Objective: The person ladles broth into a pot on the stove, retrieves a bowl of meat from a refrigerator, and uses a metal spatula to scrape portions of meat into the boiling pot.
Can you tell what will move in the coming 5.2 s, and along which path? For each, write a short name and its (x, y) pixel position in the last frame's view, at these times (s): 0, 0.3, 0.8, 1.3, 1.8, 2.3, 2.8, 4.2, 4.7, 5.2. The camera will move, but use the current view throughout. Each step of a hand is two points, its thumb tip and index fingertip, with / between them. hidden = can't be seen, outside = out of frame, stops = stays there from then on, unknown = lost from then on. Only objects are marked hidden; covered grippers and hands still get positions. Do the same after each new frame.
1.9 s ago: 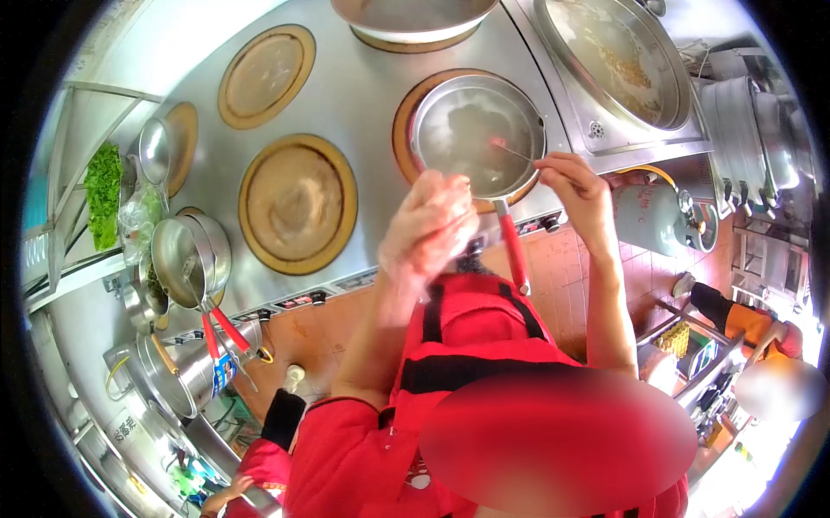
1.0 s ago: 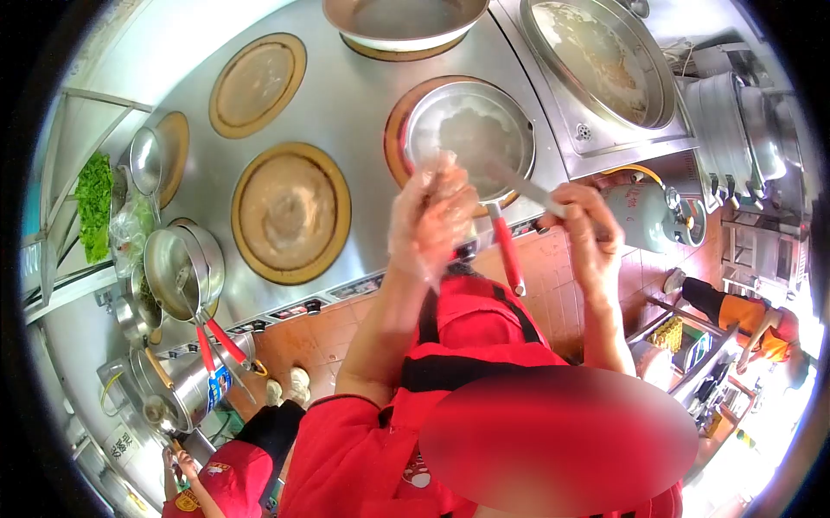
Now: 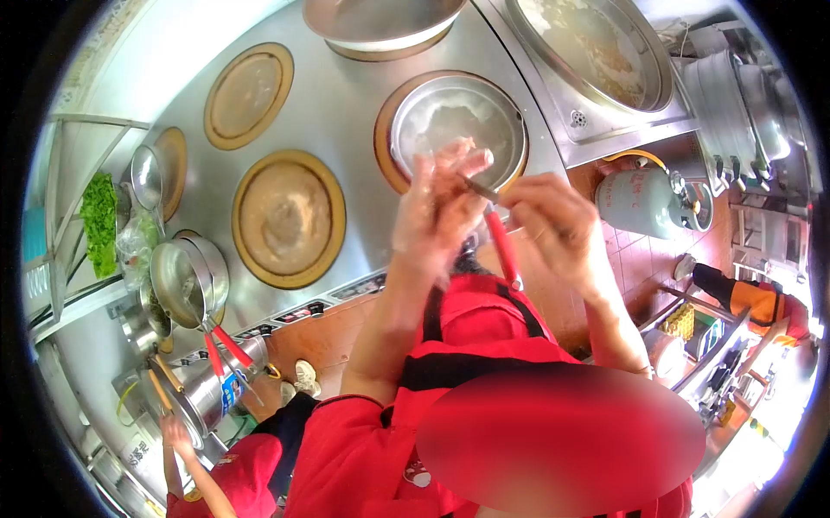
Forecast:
flat metal spatula: (495, 198) (502, 213) (482, 201) (556, 190) (487, 197) (547, 183) (519, 187) (505, 209) (494, 190) (545, 201)
lump of pink minced meat: (451, 197) (449, 208) (447, 213) (434, 207) (443, 206) (443, 199) (447, 204) (434, 227) (435, 210) (430, 220)
left hand: (418, 155)/(461, 146) (441, 156)/(453, 164) (471, 192)/(472, 192) (457, 191)/(447, 199) (464, 180)/(457, 165) (474, 195)/(467, 196) (484, 207)/(481, 189) (428, 191)/(438, 187) (471, 218)/(462, 200) (453, 204)/(450, 199)
right hand: (514, 222)/(509, 198) (534, 234)/(527, 220) (502, 199)/(493, 184) (613, 200)/(596, 193) (514, 218)/(509, 208) (587, 177)/(563, 177) (541, 163)/(524, 175) (523, 209)/(513, 202) (518, 202)/(508, 190) (595, 217)/(581, 208)

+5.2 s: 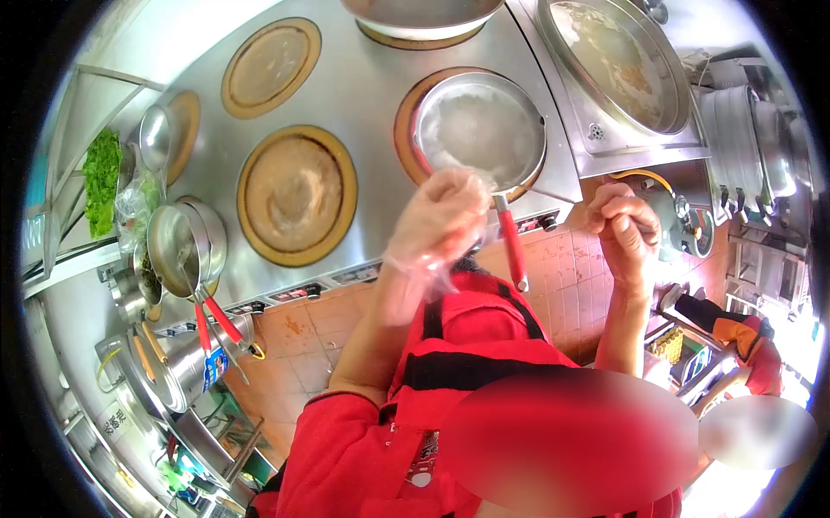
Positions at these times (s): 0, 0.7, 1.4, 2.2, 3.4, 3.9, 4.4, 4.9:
flat metal spatula: (571, 202) (539, 202) (532, 168) (498, 221) (573, 200) (546, 189) (550, 170) (541, 165)
lump of pink minced meat: (454, 207) (464, 212) (443, 214) (452, 217) (456, 205) (462, 201) (459, 209) (416, 192)
left hand: (480, 194)/(477, 188) (506, 215)/(506, 199) (427, 193)/(437, 207) (419, 160)/(479, 164) (478, 187)/(478, 181) (497, 206)/(493, 197) (486, 196)/(480, 195) (387, 153)/(418, 147)
right hand: (617, 223)/(604, 213) (563, 180)/(541, 191) (545, 178)/(539, 168) (525, 256)/(515, 237) (624, 223)/(607, 214) (578, 181)/(555, 183) (588, 162)/(569, 160) (558, 175)/(550, 165)

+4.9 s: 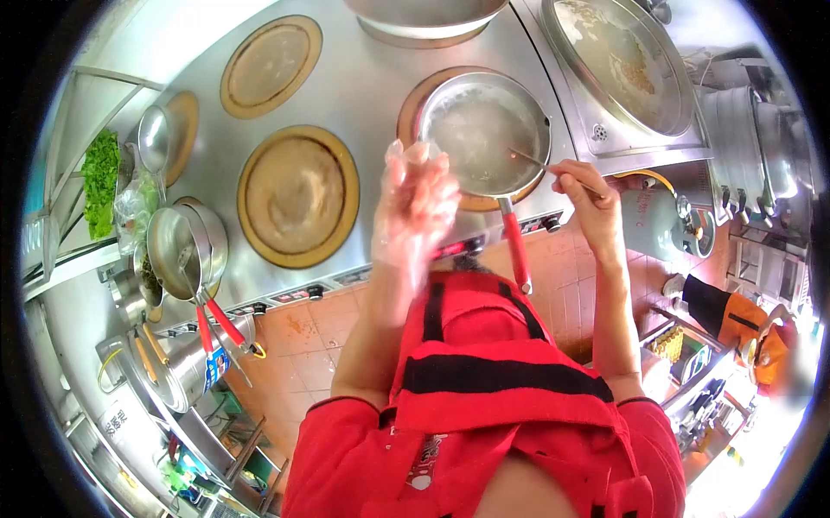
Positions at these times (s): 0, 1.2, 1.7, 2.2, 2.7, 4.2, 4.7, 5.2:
flat metal spatula: (547, 168) (555, 214) (510, 270) (541, 238) (581, 176) (536, 210) (584, 204) (557, 223)
lump of pink minced meat: (423, 197) (451, 188) (473, 196) (478, 199) (470, 205) (473, 213) (465, 201) (465, 203)
left hand: (393, 157)/(424, 150) (415, 149)/(435, 161) (463, 154)/(479, 157) (460, 162)/(477, 166) (439, 166)/(462, 190) (500, 184)/(496, 181) (505, 195)/(490, 194) (479, 167)/(482, 170)
right hand: (564, 179)/(557, 168) (576, 216)/(565, 207) (495, 260)/(501, 247) (529, 235)/(536, 221) (605, 175)/(590, 171) (557, 237)/(554, 223) (630, 211)/(608, 205) (574, 251)/(570, 240)

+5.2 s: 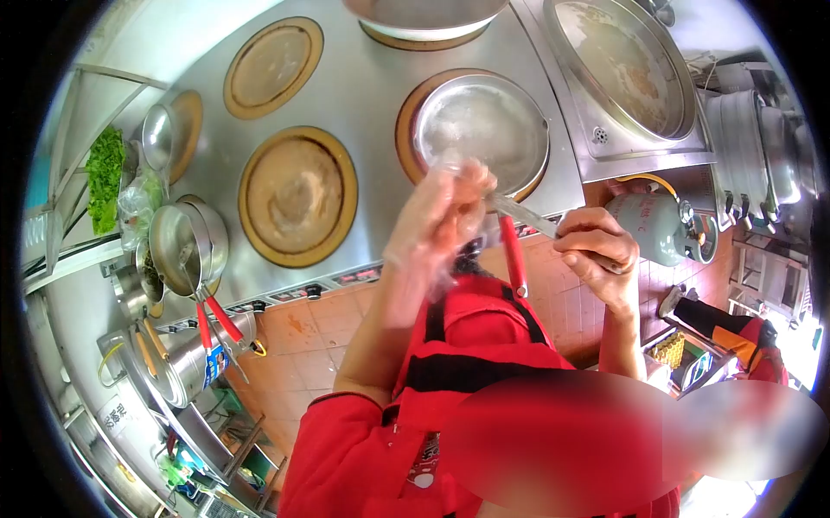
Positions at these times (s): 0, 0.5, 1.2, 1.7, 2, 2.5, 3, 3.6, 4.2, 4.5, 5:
flat metal spatula: (547, 228) (557, 200) (540, 184) (529, 240) (525, 213) (566, 187) (576, 220) (548, 210) (531, 175) (540, 178) (545, 188)
lump of pink minced meat: (454, 207) (472, 200) (426, 209) (442, 213) (466, 239) (463, 200) (451, 209) (469, 212) (435, 217) (428, 221) (450, 197)
left hand: (468, 171)/(471, 174) (506, 209)/(503, 200) (410, 167)/(425, 174) (427, 157)/(441, 180) (466, 198)/(485, 202) (502, 212)/(490, 204) (477, 184)/(474, 198) (506, 220)/(503, 215) (442, 206)/(442, 195) (412, 211)/(452, 184) (404, 160)/(463, 132)
right hand: (564, 257)/(560, 245) (591, 197)/(567, 196) (543, 188)/(540, 178) (559, 247)/(549, 237) (544, 219)/(536, 209) (595, 195)/(588, 179) (614, 245)/(598, 237) (578, 196)/(556, 201) (542, 182)/(537, 173) (554, 185)/(548, 177) (574, 184)/(553, 179)

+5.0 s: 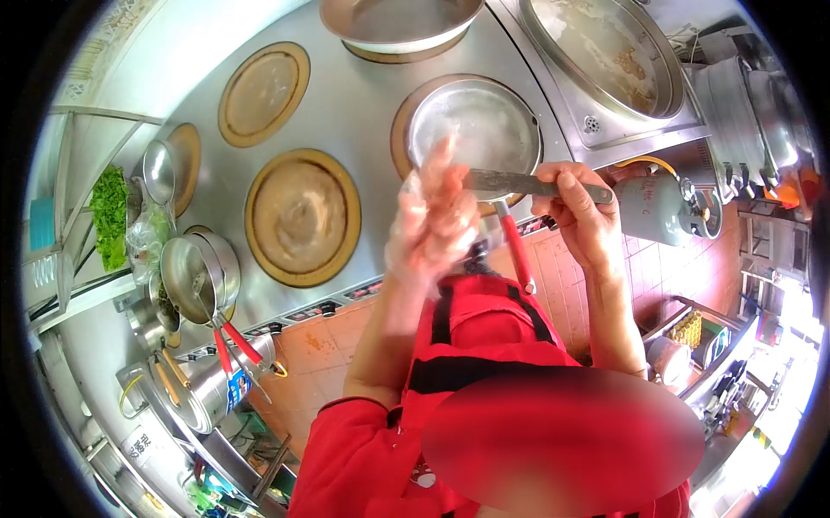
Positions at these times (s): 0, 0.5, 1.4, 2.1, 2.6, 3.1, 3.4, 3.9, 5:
flat metal spatula: (537, 185) (552, 210) (551, 201) (541, 221) (545, 189) (526, 198) (524, 170) (553, 189) (545, 196)
lump of pink minced meat: (445, 205) (440, 211) (448, 207) (443, 215) (459, 205) (469, 213) (426, 222) (419, 205) (459, 211)
left hand: (397, 174)/(450, 141) (410, 164)/(449, 193) (450, 172)/(455, 183) (435, 169)/(459, 176) (497, 213)/(493, 197) (505, 207)/(498, 203) (422, 186)/(425, 204) (382, 168)/(406, 168) (502, 216)/(487, 205)
right hand: (565, 177)/(544, 175) (574, 219)/(557, 204) (580, 208)/(566, 198) (564, 245)/(558, 236) (581, 183)/(557, 182) (559, 168)/(540, 176) (541, 176)/(531, 167) (579, 195)/(565, 188) (570, 205)/(557, 194)

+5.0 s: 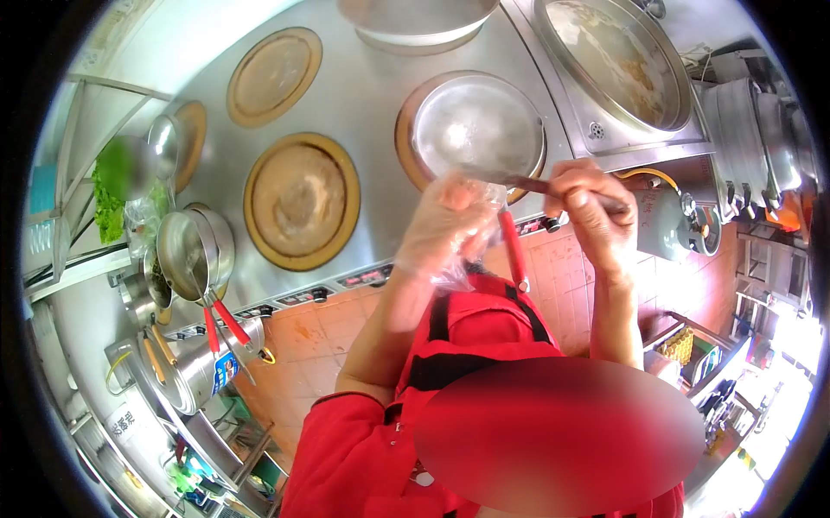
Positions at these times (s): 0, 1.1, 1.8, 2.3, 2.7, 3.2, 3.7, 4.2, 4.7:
flat metal spatula: (545, 188) (546, 189) (526, 171) (551, 176) (521, 230) (575, 192) (538, 206) (537, 216) (569, 188)
lump of pink minced meat: (458, 198) (460, 203) (433, 216) (417, 208) (454, 220) (433, 221) (460, 221) (471, 218) (454, 198)
left hand: (501, 206)/(487, 194) (497, 206)/(483, 207) (451, 193)/(437, 194) (401, 168)/(419, 168) (458, 189)/(468, 191) (410, 188)/(425, 199) (430, 184)/(484, 149) (457, 171)/(479, 201) (491, 202)/(481, 202)
right hand: (569, 198)/(556, 186) (584, 185)/(562, 183) (539, 184)/(534, 171) (575, 185)/(563, 176) (548, 236)/(537, 226) (630, 199)/(606, 187) (557, 206)/(544, 200) (562, 215)/(550, 209) (615, 187)/(602, 173)

